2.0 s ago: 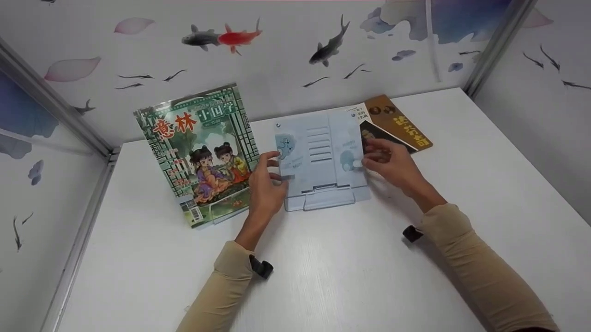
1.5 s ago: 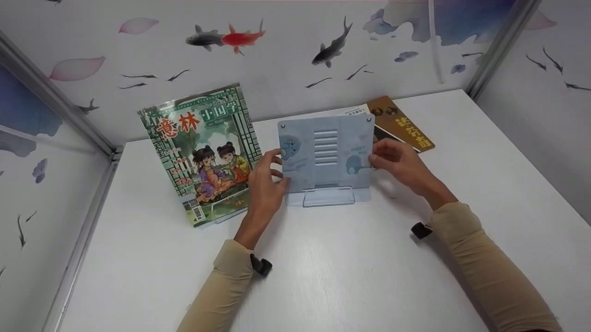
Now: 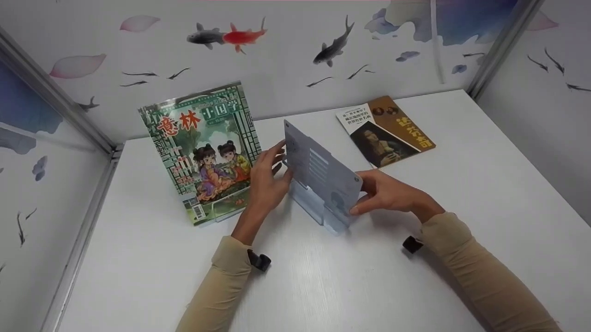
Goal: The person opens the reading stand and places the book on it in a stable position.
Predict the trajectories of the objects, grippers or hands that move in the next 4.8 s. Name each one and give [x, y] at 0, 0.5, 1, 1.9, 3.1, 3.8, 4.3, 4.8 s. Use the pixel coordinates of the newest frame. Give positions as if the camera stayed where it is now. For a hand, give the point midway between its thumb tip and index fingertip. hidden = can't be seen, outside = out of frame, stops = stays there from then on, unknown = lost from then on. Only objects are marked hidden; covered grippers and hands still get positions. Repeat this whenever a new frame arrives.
light blue folding reading stand: [319, 177] [308, 182] [305, 183] [309, 190] [309, 189] [325, 198] [335, 203] [334, 194]
left hand: [293, 156] [289, 138] [293, 148] [288, 143] [299, 150] [343, 161] [362, 170] [341, 154]
right hand: [347, 199] [336, 209] [339, 195] [351, 193] [351, 193] [348, 194] [350, 194] [345, 213]

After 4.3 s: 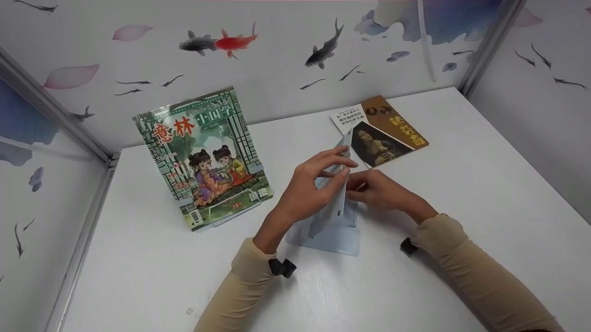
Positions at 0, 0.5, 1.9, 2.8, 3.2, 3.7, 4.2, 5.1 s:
light blue folding reading stand: [331, 203] [338, 191] [336, 187] [343, 180] [345, 173] [332, 166] [324, 159] [316, 162]
left hand: [355, 170] [334, 155] [324, 163] [306, 166] [296, 170] [286, 174] [283, 175] [345, 177]
right hand: [346, 194] [340, 213] [329, 213] [363, 202] [372, 191] [369, 179] [366, 166] [396, 152]

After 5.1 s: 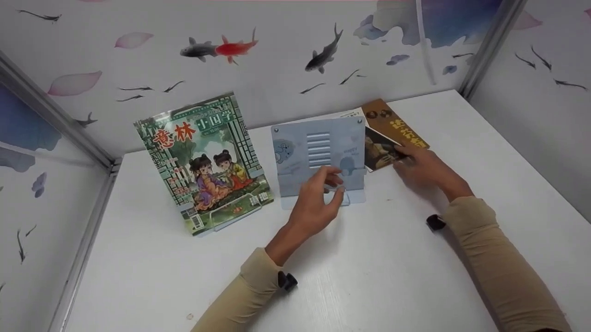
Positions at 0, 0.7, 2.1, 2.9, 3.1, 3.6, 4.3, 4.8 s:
brown and white Da Vinci book: [384, 134] [401, 169] [422, 173] [391, 133] [376, 121] [340, 114] [317, 119] [319, 124]
left hand: [346, 181] [389, 188] [398, 188] [363, 159] [344, 151] [304, 147] [284, 148] [285, 152]
right hand: [397, 155] [426, 191] [444, 185] [420, 149] [415, 140] [385, 142] [367, 149] [366, 153]

